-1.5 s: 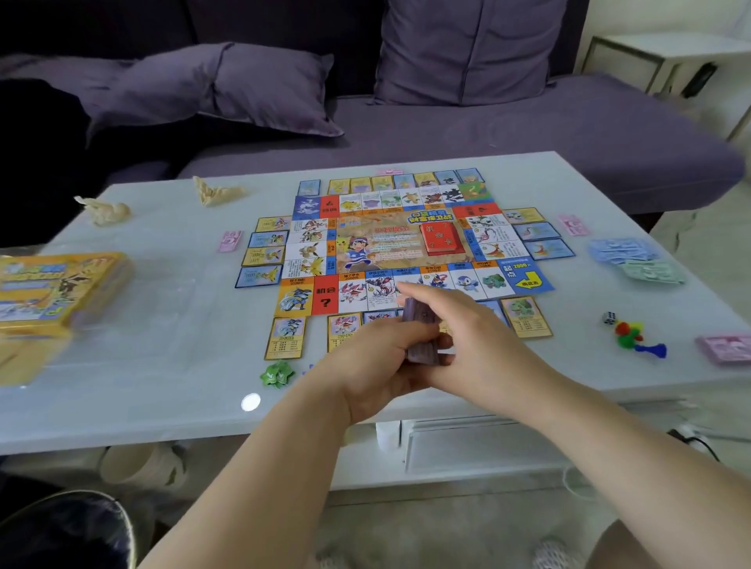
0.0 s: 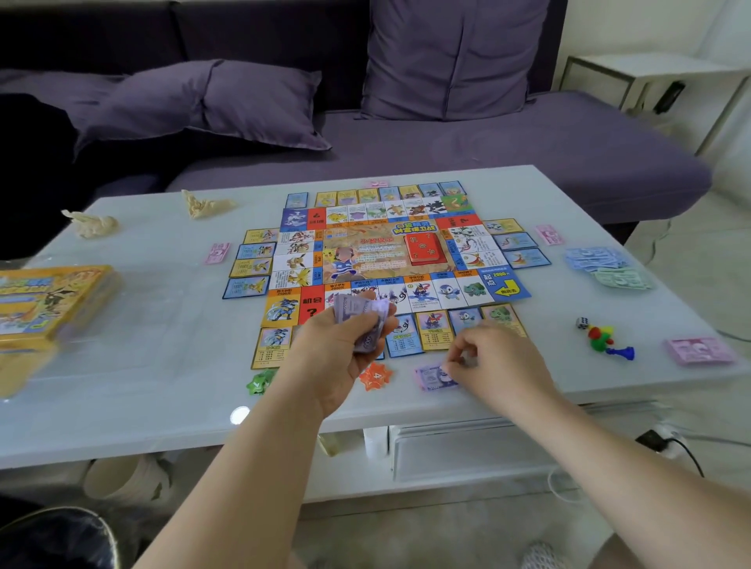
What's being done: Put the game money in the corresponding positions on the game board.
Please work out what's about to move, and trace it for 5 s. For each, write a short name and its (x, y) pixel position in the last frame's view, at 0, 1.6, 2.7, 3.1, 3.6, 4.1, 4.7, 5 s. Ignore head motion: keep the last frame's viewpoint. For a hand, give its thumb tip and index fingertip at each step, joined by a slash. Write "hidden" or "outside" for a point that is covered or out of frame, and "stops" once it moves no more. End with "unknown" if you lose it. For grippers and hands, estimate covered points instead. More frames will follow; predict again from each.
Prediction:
stack of purple play money: (359, 319) (460, 227) (286, 185) (307, 186) (198, 203) (123, 226) (174, 239) (250, 226)
left hand: (378, 309)/(385, 297) (467, 220)/(476, 217) (299, 174)/(301, 175) (311, 178)/(320, 174) (224, 201)/(223, 195) (147, 221)/(144, 209) (178, 227)/(176, 197) (268, 228)/(289, 192)
right hand: (446, 360)/(447, 363) (509, 187)/(514, 199) (384, 169)/(386, 167) (358, 158)/(363, 165) (207, 200)/(221, 206) (200, 232)/(206, 228) (129, 222)/(118, 166) (226, 259)/(228, 190)

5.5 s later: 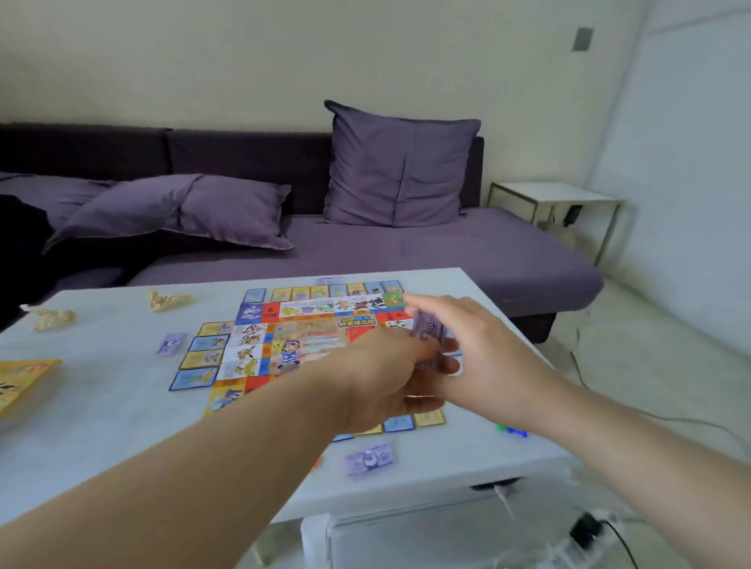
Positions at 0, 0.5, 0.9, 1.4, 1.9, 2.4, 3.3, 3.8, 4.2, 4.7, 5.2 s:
stack of purple play money: (427, 338) (582, 369) (559, 386) (561, 401) stops
stack of green play money: (525, 367) (525, 367) (525, 367) (525, 367) (526, 368) (531, 365) (526, 368) (531, 342) (456, 403) (445, 430) (411, 457)
left hand: (435, 345)/(457, 352) (578, 370)/(593, 381) (544, 387)/(547, 380) (546, 395)/(540, 390) (521, 367)/(520, 362) (527, 372)/(531, 365) (519, 374)/(532, 365) (516, 345)/(509, 321) (446, 402)/(456, 372) (422, 444)/(434, 412) (438, 457)/(456, 457)
right hand: (403, 372)/(390, 291) (582, 351)/(582, 344) (568, 377)/(564, 372) (566, 385)/(565, 379) (541, 359)/(550, 361) (530, 369)/(535, 349) (529, 366)/(529, 359) (541, 341)/(536, 330) (463, 406)/(453, 377) (446, 438)/(432, 407) (425, 435)/(400, 410)

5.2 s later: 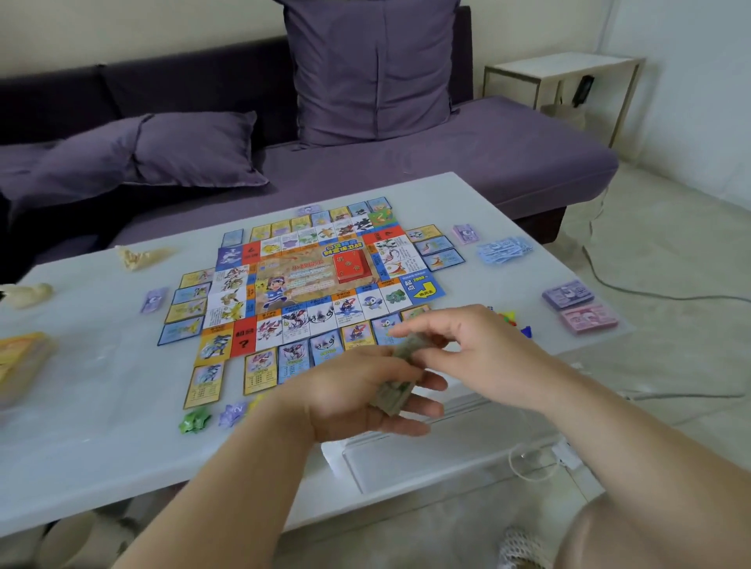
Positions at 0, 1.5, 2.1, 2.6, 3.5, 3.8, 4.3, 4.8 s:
stack of green play money: (400, 375) (288, 351) (257, 352) (263, 353) (341, 313) (366, 253) (382, 236) (335, 244)
green play banknote: hidden (348, 354) (360, 383) (357, 377) (351, 384) stops
green play banknote: hidden hidden hidden hidden hidden (422, 239) (469, 234) hidden
left hand: (427, 373)/(446, 369) (313, 342)/(315, 360) (264, 322)/(279, 324) (270, 325)/(286, 326) (369, 312)/(365, 311) (388, 251)/(385, 252) (388, 226)/(399, 223) (350, 236)/(350, 235)
right hand: (410, 352)/(380, 330) (355, 339)/(354, 337) (375, 366)/(364, 362) (369, 359)/(368, 355) (357, 299)/(359, 310) (423, 223)/(422, 232) (461, 219)/(468, 209) (332, 234)/(346, 240)

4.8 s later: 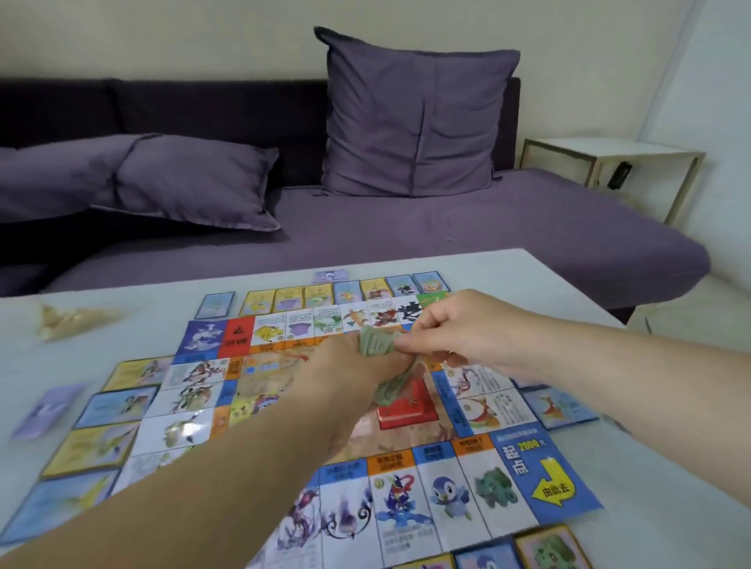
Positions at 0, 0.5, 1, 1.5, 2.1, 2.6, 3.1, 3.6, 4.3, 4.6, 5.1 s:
stack of green play money: (385, 361) (205, 295) (204, 319) (14, 376) outside outside hidden hidden outside outside outside
green play banknote: hidden hidden hidden hidden (3, 414) (15, 418) (28, 423) stops
left hand: (414, 352)/(412, 347) (233, 281)/(235, 274) (217, 294)/(230, 303) (60, 350)/(79, 342) outside outside unknown
right hand: (383, 344)/(403, 355) (331, 250)/(334, 248) (322, 248)/(346, 258) (28, 361)/(73, 357) (33, 382)/(41, 388) outside unknown

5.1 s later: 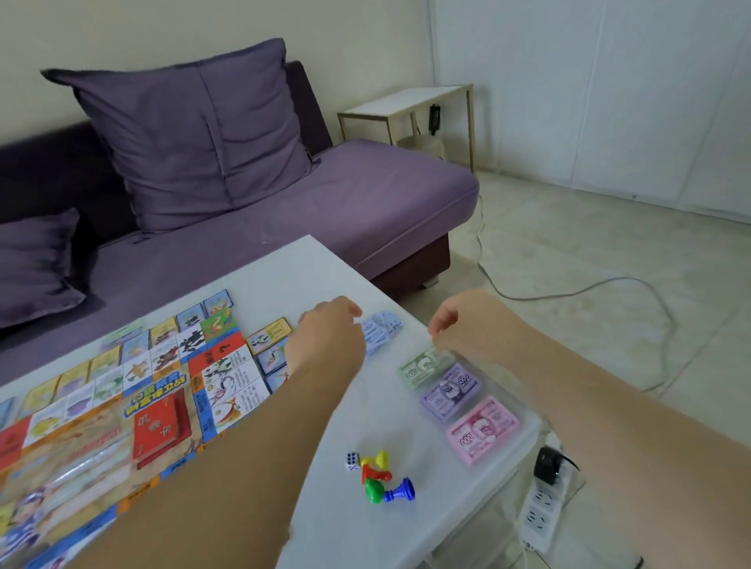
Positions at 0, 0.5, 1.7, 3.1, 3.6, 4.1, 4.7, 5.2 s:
stack of blue play money: (379, 331) (372, 341) (253, 415) outside outside outside outside outside
left hand: (349, 318)/(357, 304) (376, 337)/(364, 315) (269, 403)/(282, 386) outside outside outside outside outside
right hand: (440, 334)/(430, 339) (428, 312)/(423, 303) (278, 350)/(248, 314) outside outside outside outside outside

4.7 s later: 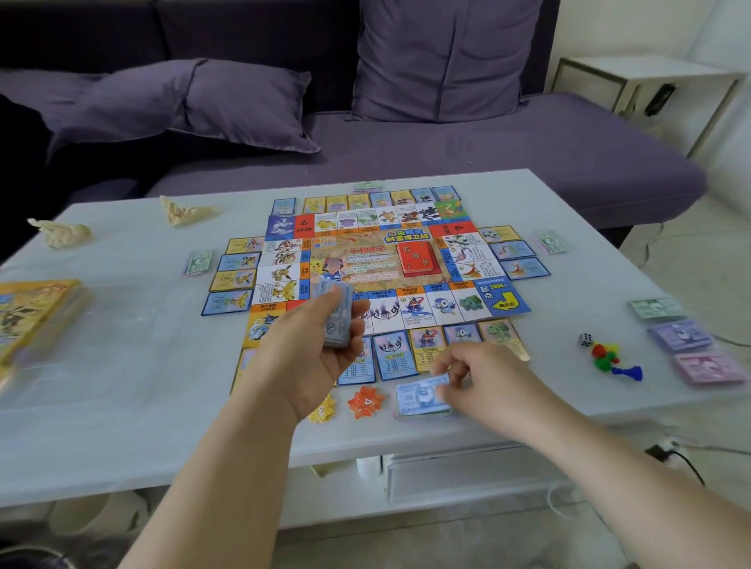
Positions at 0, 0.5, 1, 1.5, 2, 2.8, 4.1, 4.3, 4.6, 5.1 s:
stack of blue play money: (334, 313) (411, 330) (451, 286) (462, 234) (425, 226) (284, 194) (79, 240) (83, 246) (136, 258) (334, 258)
blue play banknote: hidden hidden (533, 251) (558, 237) hidden hidden hidden hidden hidden (553, 240)
left hand: (339, 288)/(355, 287) (437, 320)/(436, 314) (486, 276)/(478, 278) (462, 223)/(477, 226) (441, 222)/(437, 220) (298, 187)/(298, 185) (101, 220)/(96, 217) (99, 231)/(95, 221) (136, 240)/(143, 222) (349, 274)/(371, 267)
right hand: (434, 386)/(428, 376) (428, 316)/(436, 329) (526, 249)/(520, 255) (552, 227)/(565, 224) (425, 205)/(436, 223) (364, 168)/(373, 172) (204, 246)/(203, 250) (198, 241)/(213, 248) (129, 267)/(108, 173) (310, 295)/(268, 173)

